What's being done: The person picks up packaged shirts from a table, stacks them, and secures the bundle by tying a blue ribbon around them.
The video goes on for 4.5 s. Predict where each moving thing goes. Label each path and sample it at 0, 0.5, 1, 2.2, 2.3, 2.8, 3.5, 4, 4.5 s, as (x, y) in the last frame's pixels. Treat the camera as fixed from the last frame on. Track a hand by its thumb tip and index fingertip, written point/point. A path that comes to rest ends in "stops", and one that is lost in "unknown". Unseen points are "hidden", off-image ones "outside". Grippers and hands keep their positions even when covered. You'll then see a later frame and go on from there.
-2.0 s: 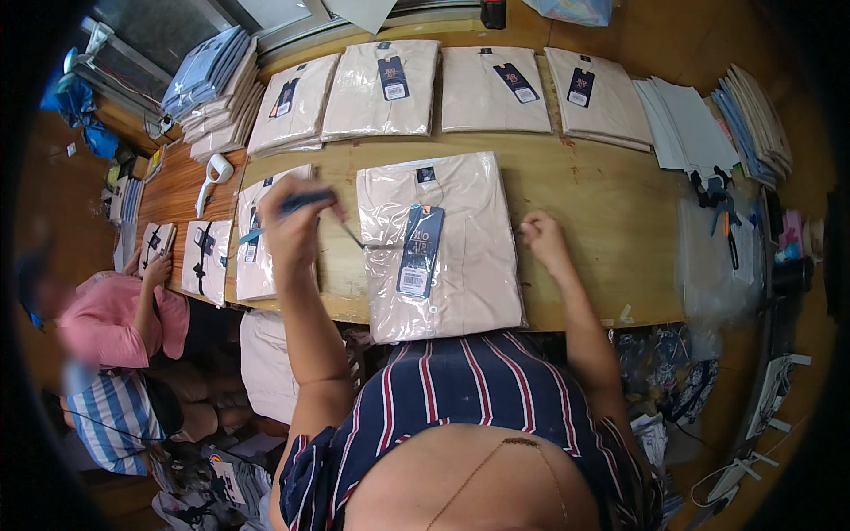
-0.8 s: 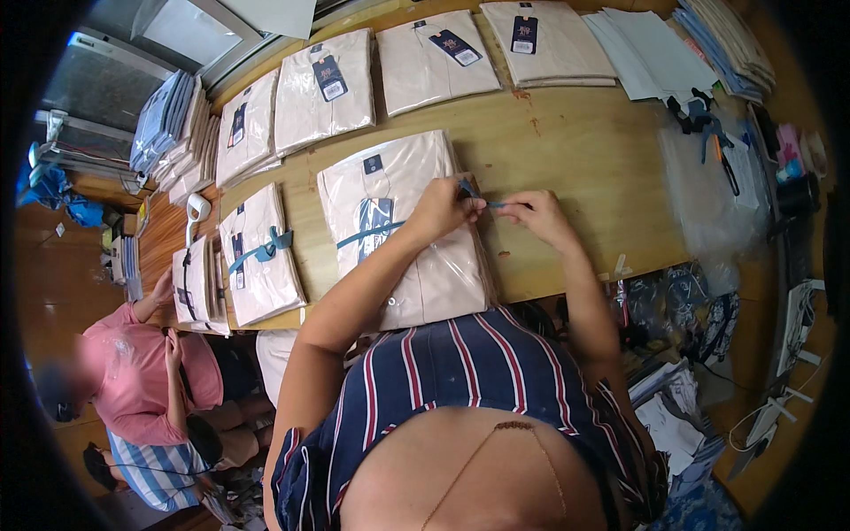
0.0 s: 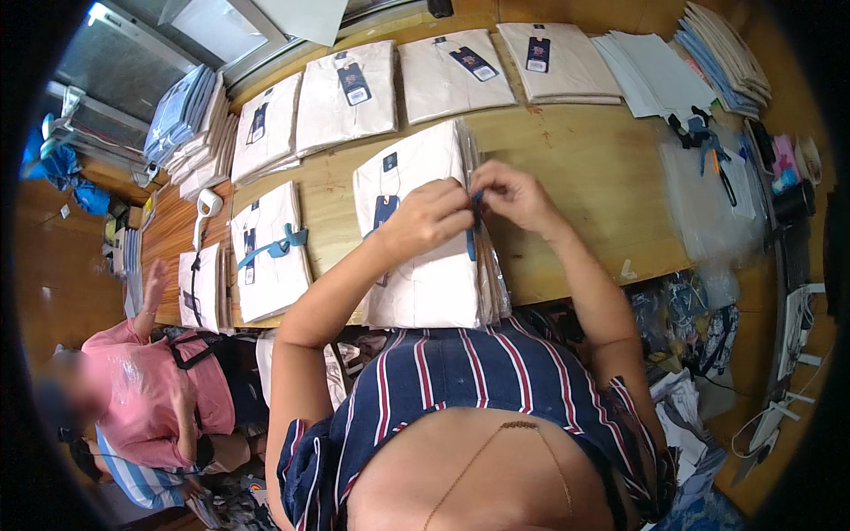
stack of packaged cream shirts: (425, 232) (414, 233) (355, 232) (356, 234) (356, 232) (350, 227) (357, 232) (371, 233) (372, 227)
blue ribbon: (474, 212) (399, 210) (317, 208) (301, 207) (300, 203) (332, 206) (356, 202) (365, 207) (354, 237)
left hand: (461, 224)/(458, 219) (345, 213)/(330, 217) (273, 183)/(280, 185) (303, 217)/(303, 213) (305, 212)/(303, 207) (296, 194)/(306, 192) (352, 193)/(349, 192) (356, 199)/(356, 196) (357, 214)/(354, 207)
right hand: (485, 199)/(478, 192) (469, 198)/(460, 193) (315, 188)/(333, 217) (318, 217)/(336, 215) (322, 217)/(338, 215) (355, 208)/(367, 215) (335, 154)/(344, 169) (380, 223)/(386, 219) (383, 181)/(367, 176)

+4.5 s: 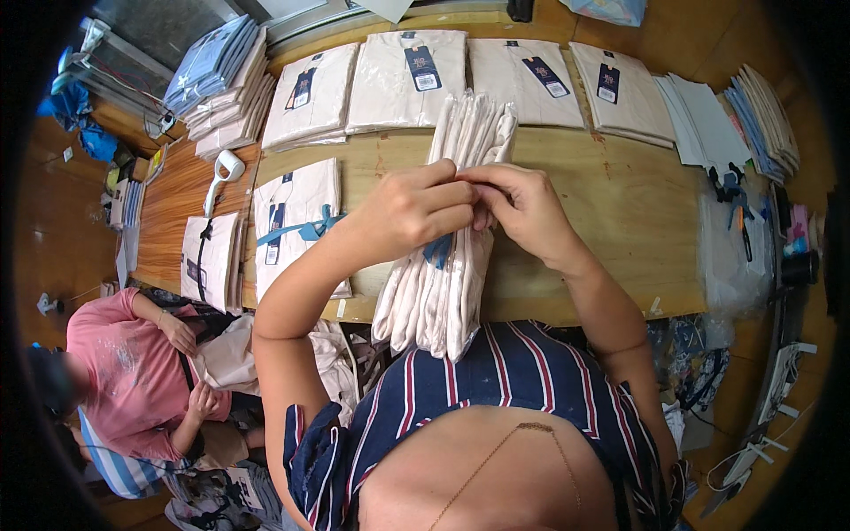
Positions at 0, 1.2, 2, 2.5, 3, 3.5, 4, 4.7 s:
stack of packaged cream shirts: (448, 232) (544, 220) (567, 205) (502, 210) (465, 308) (437, 498) outside hidden
blue ribbon: (441, 244) (547, 207) (522, 226) (506, 238) (449, 310) (425, 506) outside hidden
left hand: (449, 220)/(452, 213) (513, 211)/(503, 198) (496, 269)/(441, 160) (478, 262)/(440, 248) (473, 347)/(452, 354) (466, 506)/(465, 501) outside outside
right hand: (481, 188)/(463, 179) (598, 225)/(604, 210) (598, 272)/(621, 215) (570, 232)/(556, 194) (510, 262)/(474, 243) (412, 487)/(390, 475) (463, 520)/(448, 528) (570, 305)/(560, 296)

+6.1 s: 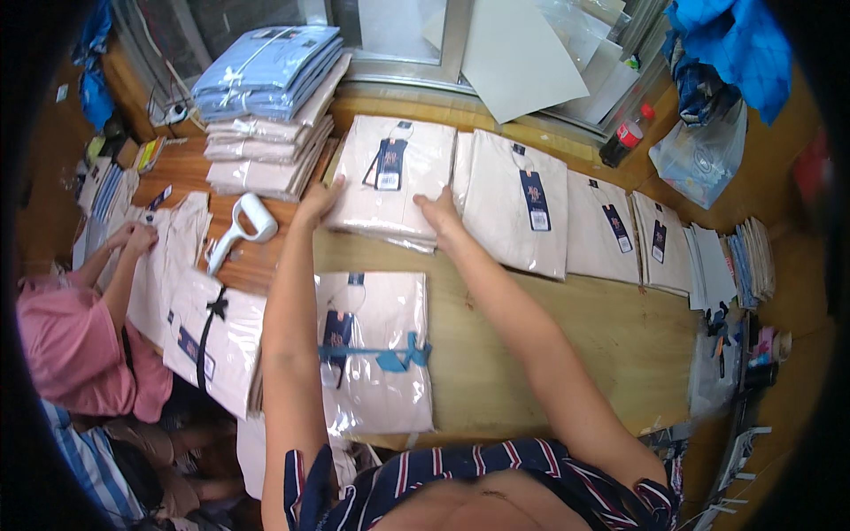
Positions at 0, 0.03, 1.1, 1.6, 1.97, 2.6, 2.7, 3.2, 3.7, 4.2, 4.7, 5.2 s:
stack of packaged cream shirts: (392, 179) (393, 177) (494, 292) (595, 391) (647, 367) (618, 374) (603, 377) (606, 367) (607, 365) (600, 376) (631, 386) (679, 375)
white paper sheet: hidden hidden (667, 275) (618, 416) (618, 416) (618, 416) (618, 416) (541, 356) (546, 361) (376, 184) (355, 179) (355, 179)
left hand: (342, 177)/(322, 184) (348, 179)/(327, 189) (404, 335)/(350, 290) (559, 396)/(533, 365) (603, 421)/(588, 394) (589, 369)/(566, 358) (526, 337)/(502, 329) (490, 324)/(455, 300) (522, 326)/(505, 308) (427, 245)/(392, 237) (573, 368)/(564, 343) (563, 362)/(555, 365)
right hand: (412, 196)/(440, 185) (412, 198)/(443, 188) (533, 321)/(525, 268) (612, 381)/(613, 343) (652, 398)/(666, 357) (650, 378)/(647, 354) (637, 375)/(634, 354) (640, 372)/(640, 357) (640, 370)/(640, 357) (636, 373)/(636, 358) (671, 382)/(678, 361) (717, 384)/(727, 359)

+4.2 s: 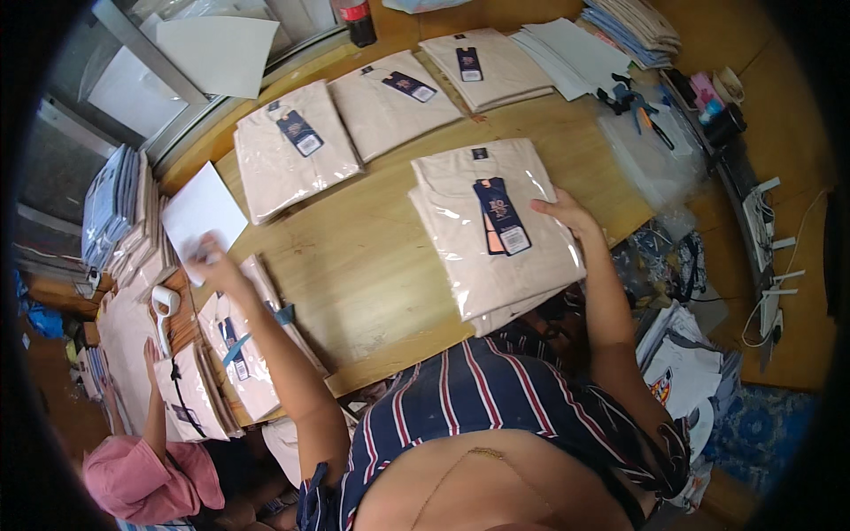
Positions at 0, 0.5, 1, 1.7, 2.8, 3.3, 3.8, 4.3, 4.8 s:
stack of packaged cream shirts: (495, 231) (533, 222) (573, 178) (609, 213) (463, 215) (479, 251) stops
blue ribbon: (632, 104) (632, 104) (632, 104) (632, 104) (632, 104) (638, 103) (580, 191) (488, 228) (416, 179)
left hand: (218, 237)/(200, 248) (442, 242)/(418, 224) (418, 243)/(425, 250) (578, 286)/(576, 246) (422, 278)/(390, 258) (432, 280)/(391, 248) (525, 254)/(523, 255) (417, 265)/(414, 286) (363, 208)/(373, 212)
right hand: (532, 205)/(531, 189) (589, 191)/(591, 164) (639, 160)/(637, 125) (617, 218)/(617, 182) (523, 229)/(520, 174) (615, 115)/(622, 113) (644, 141)/(637, 131) (557, 181)/(550, 190) (472, 152)/(468, 158)

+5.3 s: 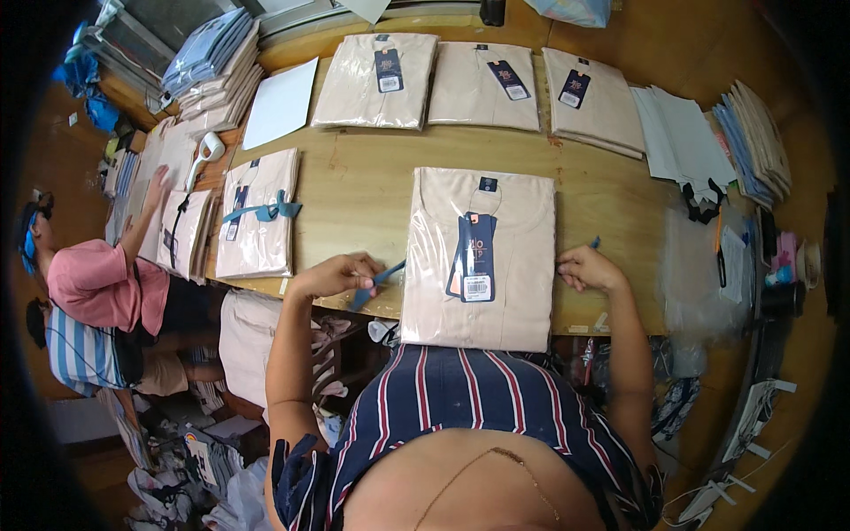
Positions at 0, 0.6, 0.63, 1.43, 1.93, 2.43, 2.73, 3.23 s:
blue ribbon: (385, 275) (387, 242) (389, 241) (455, 270) (464, 272) (453, 275) (446, 274) (520, 276)
left hand: (374, 285)/(372, 291) (335, 217)/(329, 195) (326, 215)/(321, 194) (519, 279)/(523, 263) (511, 272)/(514, 269) (515, 289)/(522, 282) (507, 287)/(512, 282) (469, 257)/(468, 258)
right hand: (562, 268)/(560, 272) (554, 240)/(549, 245) (552, 239)/(547, 243) (538, 276)/(536, 285) (548, 269)/(543, 264) (537, 271)/(526, 264) (529, 265)/(524, 258) (561, 257)/(550, 270)

